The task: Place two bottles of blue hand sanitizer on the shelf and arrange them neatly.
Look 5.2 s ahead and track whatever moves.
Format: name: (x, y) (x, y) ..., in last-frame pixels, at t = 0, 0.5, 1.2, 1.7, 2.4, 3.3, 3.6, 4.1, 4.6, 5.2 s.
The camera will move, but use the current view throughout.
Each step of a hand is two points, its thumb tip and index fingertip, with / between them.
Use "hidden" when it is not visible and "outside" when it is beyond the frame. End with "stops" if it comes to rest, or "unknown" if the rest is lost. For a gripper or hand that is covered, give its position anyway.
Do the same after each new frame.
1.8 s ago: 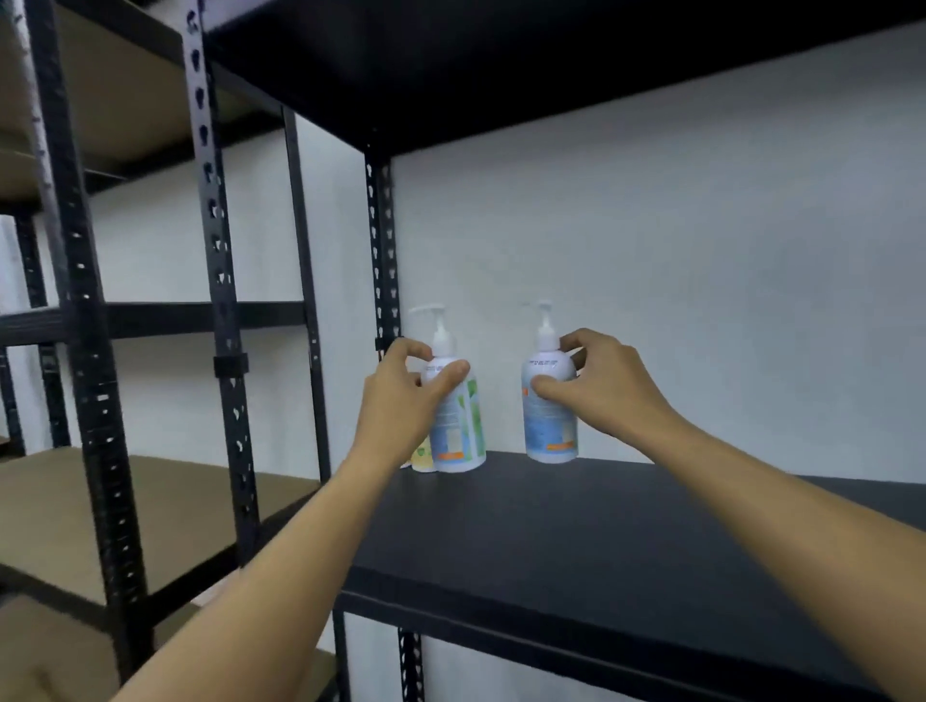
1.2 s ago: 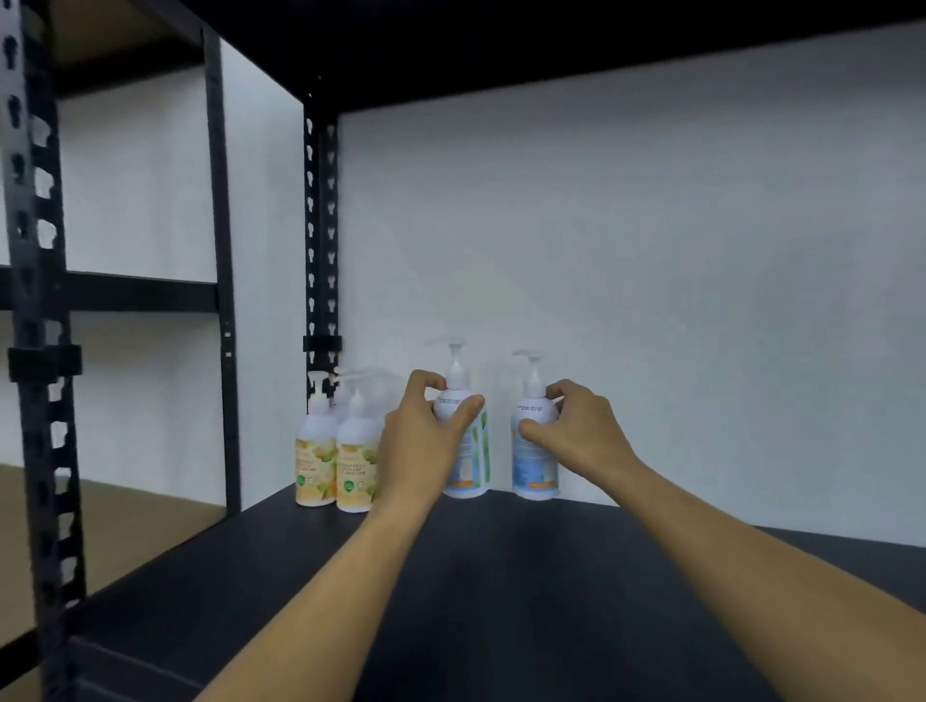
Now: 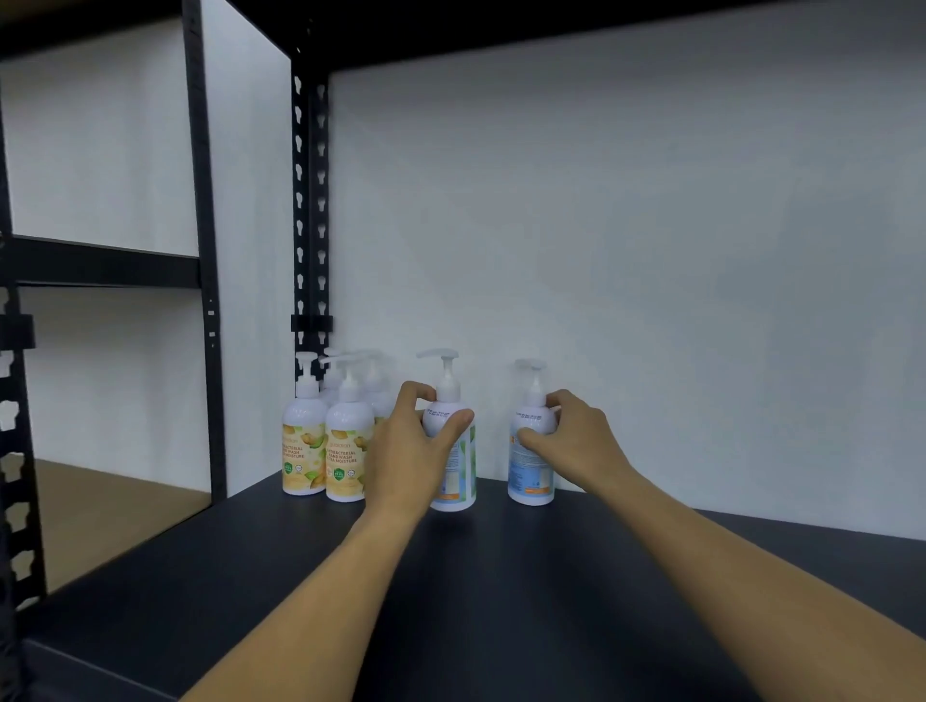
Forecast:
blue-label sanitizer pump bottle: (451, 446) (487, 439) stops
left hand: (465, 410)/(436, 400) (498, 400)/(473, 396) (485, 465)/(463, 406) (495, 473)/(469, 422) (485, 482)/(462, 416) (503, 480)/(471, 421) stops
right hand: (521, 432)/(536, 409) (554, 504)/(578, 480) (552, 524)/(570, 491) (552, 526)/(568, 503) (552, 525)/(568, 501) (552, 525)/(569, 505) (552, 525)/(568, 503) (552, 525)/(569, 512) (553, 525)/(580, 534) (553, 523)/(569, 510)

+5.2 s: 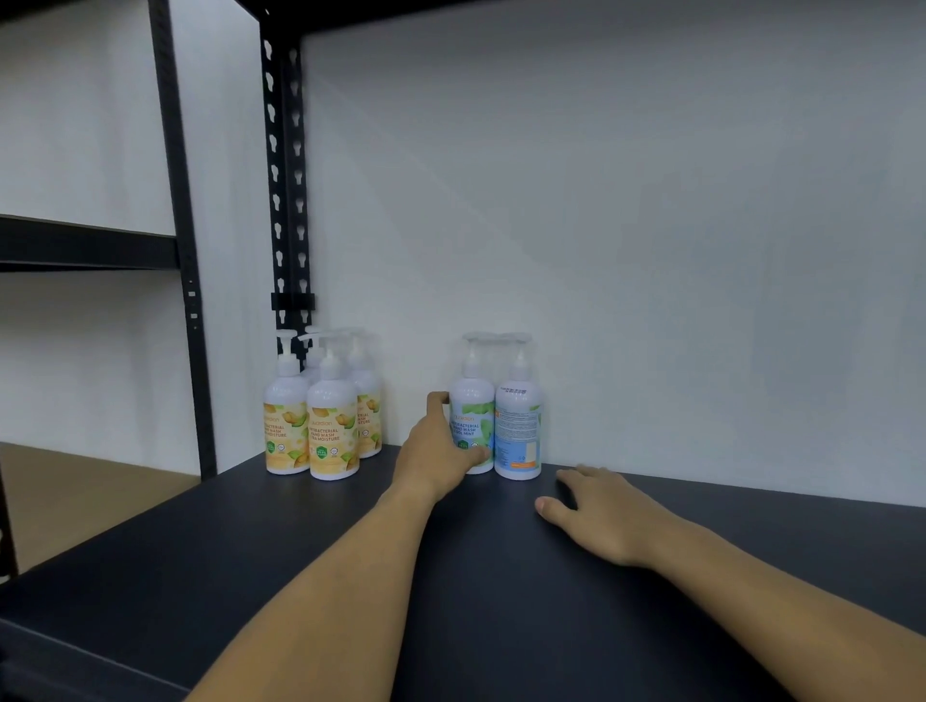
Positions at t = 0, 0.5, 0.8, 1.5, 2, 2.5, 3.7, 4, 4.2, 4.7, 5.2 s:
blue-label sanitizer pump bottle: (518, 420) (518, 420) (518, 420) (518, 420) (518, 420) (515, 419) (538, 426) (528, 425) (525, 425) (518, 423) (515, 422)
left hand: (488, 454)/(457, 401) (487, 454)/(455, 401) (488, 454)/(455, 401) (488, 458)/(446, 397) (406, 502)/(396, 479) stops
right hand: (537, 496)/(555, 483) (536, 497)/(557, 490) (535, 496)/(555, 484) (538, 497)/(555, 484) (546, 495)/(554, 490) (495, 414)/(523, 371) (532, 458)/(565, 389) (514, 459)/(551, 400) (517, 462)/(543, 393) (507, 458)/(537, 394) (504, 454)/(535, 391)

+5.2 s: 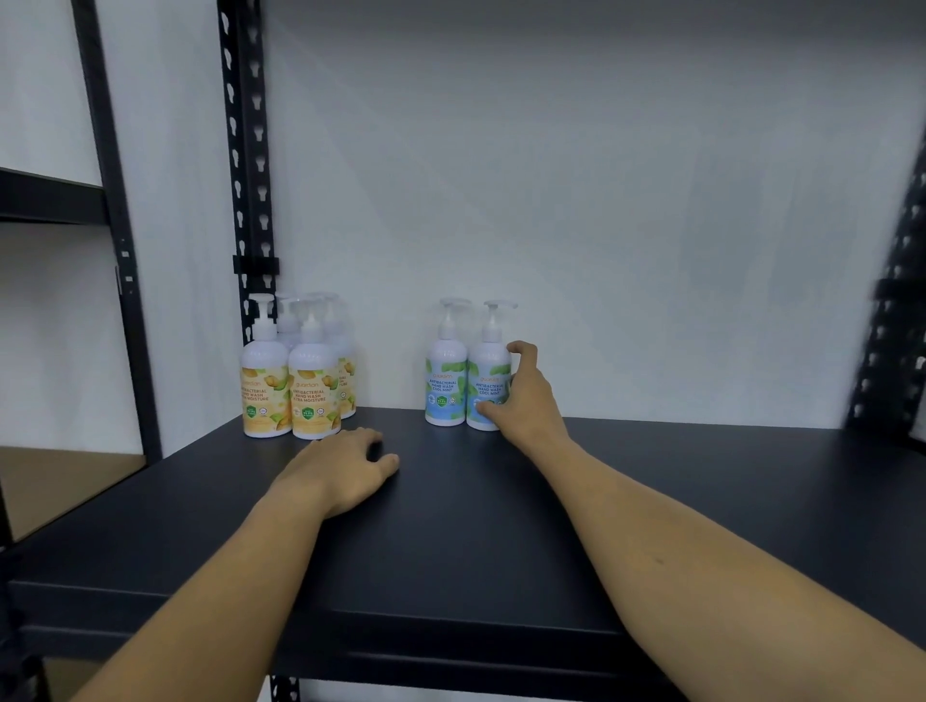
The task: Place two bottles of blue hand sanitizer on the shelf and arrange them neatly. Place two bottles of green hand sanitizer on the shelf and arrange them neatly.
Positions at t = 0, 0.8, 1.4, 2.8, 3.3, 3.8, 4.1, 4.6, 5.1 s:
left hand: (396, 452)/(382, 428) (396, 452)/(382, 429) (395, 451)/(381, 429) (375, 448)/(361, 441) (77, 663)/(90, 623) unknown
right hand: (478, 406)/(505, 350) (479, 405)/(504, 350) (478, 405)/(503, 349) (471, 427)/(499, 401) (248, 622)/(281, 552) unknown

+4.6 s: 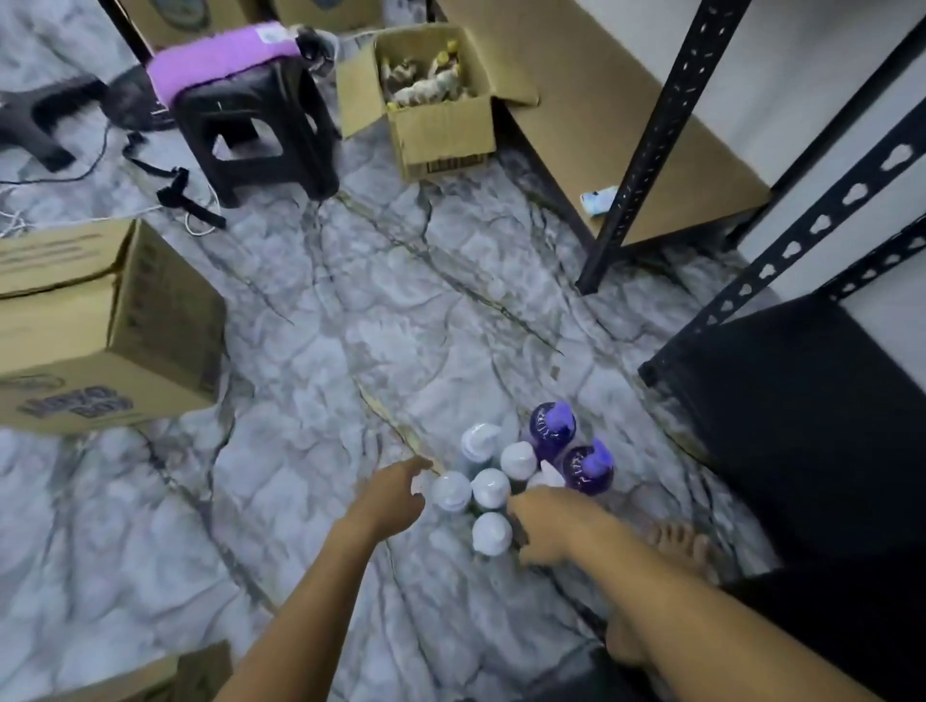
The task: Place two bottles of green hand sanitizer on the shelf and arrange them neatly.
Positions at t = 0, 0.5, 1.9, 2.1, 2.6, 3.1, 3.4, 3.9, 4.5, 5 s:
blue-label sanitizer pump bottle: (451, 492) (453, 493) (430, 497) (433, 483) (605, 374) hidden hidden hidden hidden hidden
green-label sanitizer pump bottle: (492, 534) (492, 534) (510, 508) (530, 496) (724, 382) hidden hidden hidden hidden hidden
left hand: (415, 494)/(430, 464) (468, 512)/(457, 468) (444, 502)/(437, 477) (442, 472)/(427, 453) (603, 331)/(590, 283) unknown
right hand: (523, 540)/(522, 516) (514, 572)/(478, 501) (517, 537)/(518, 496) (530, 521)/(536, 478) (726, 398)/(762, 327) unknown

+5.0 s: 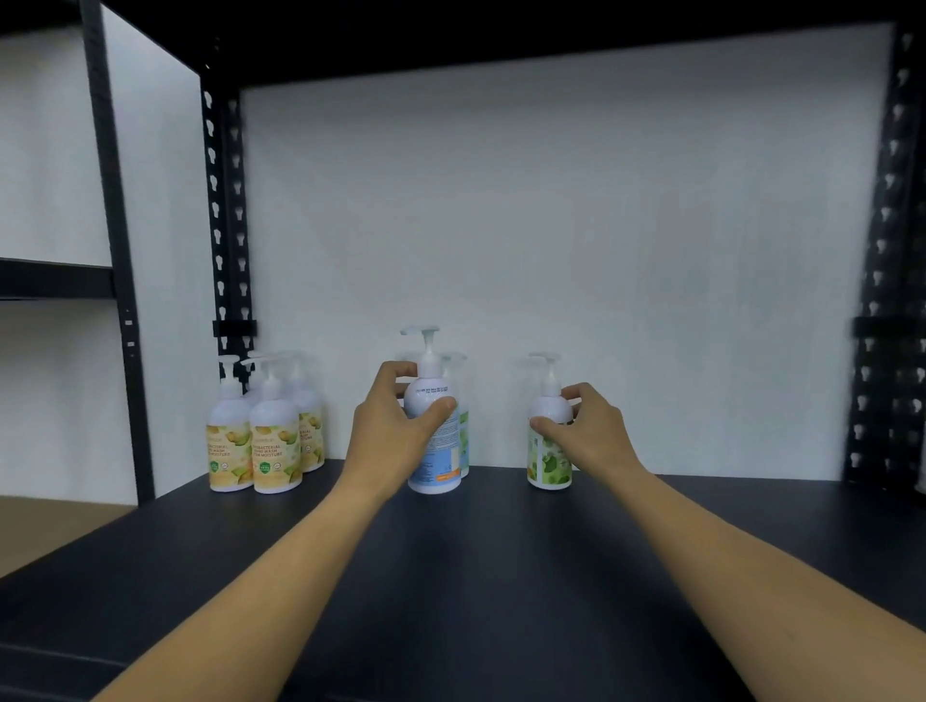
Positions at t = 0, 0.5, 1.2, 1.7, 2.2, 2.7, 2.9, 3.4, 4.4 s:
blue-label sanitizer pump bottle: (433, 426) (445, 427) (440, 443) (421, 445) (407, 448) (398, 450) stops
left hand: (450, 397)/(423, 370) (455, 403)/(430, 378) (456, 421)/(427, 398) (441, 469)/(420, 420) (449, 471)/(418, 416) (449, 474)/(408, 419) (435, 480)/(411, 421) (434, 487)/(410, 421) (448, 480)/(417, 419)
right hand: (533, 421)/(557, 400) (534, 423)/(559, 398) (472, 486)/(487, 445) (461, 521)/(487, 480) stops

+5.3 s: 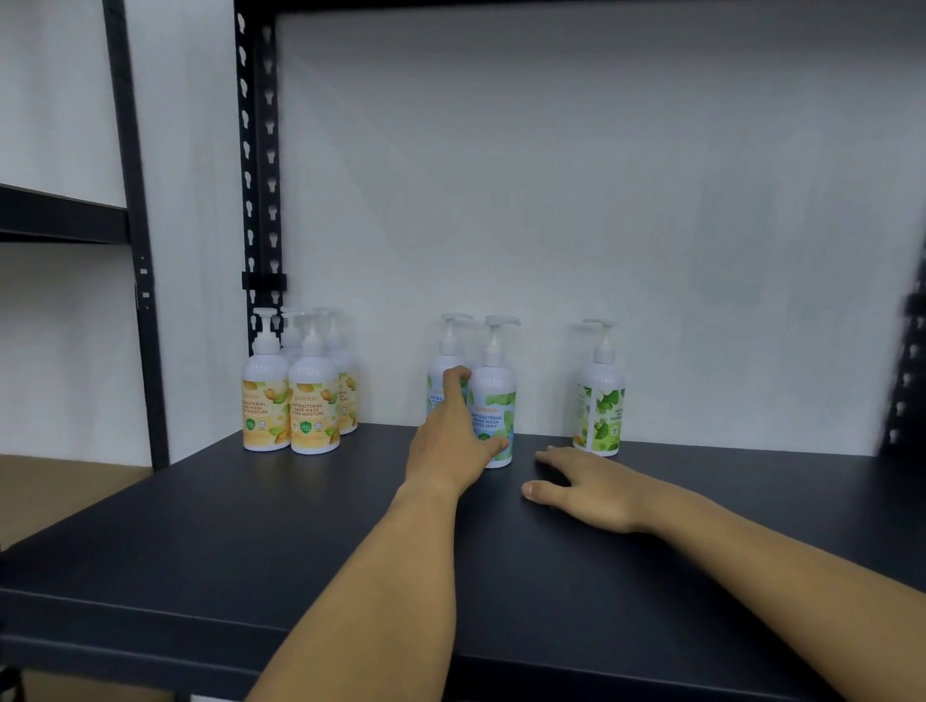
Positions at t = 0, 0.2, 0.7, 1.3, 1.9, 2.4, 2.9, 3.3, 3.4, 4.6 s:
blue-label sanitizer pump bottle: (492, 407) (494, 407) (539, 403) stops
left hand: (506, 440)/(475, 382) (505, 440)/(477, 382) (535, 408)/(526, 373) (624, 511)/(609, 468) (622, 512)/(609, 469) (622, 512)/(610, 470) (622, 512)/(609, 470) (622, 513)/(609, 470) (623, 513)/(609, 470) (613, 505)/(586, 476)
right hand: (522, 483)/(536, 447) (522, 482)/(535, 446) (633, 398)/(617, 398) (600, 427)/(611, 364) (607, 430)/(625, 370) (609, 432)/(632, 371) (600, 432)/(630, 372) (598, 432)/(627, 371) (596, 432)/(628, 371) (644, 470)/(663, 443)

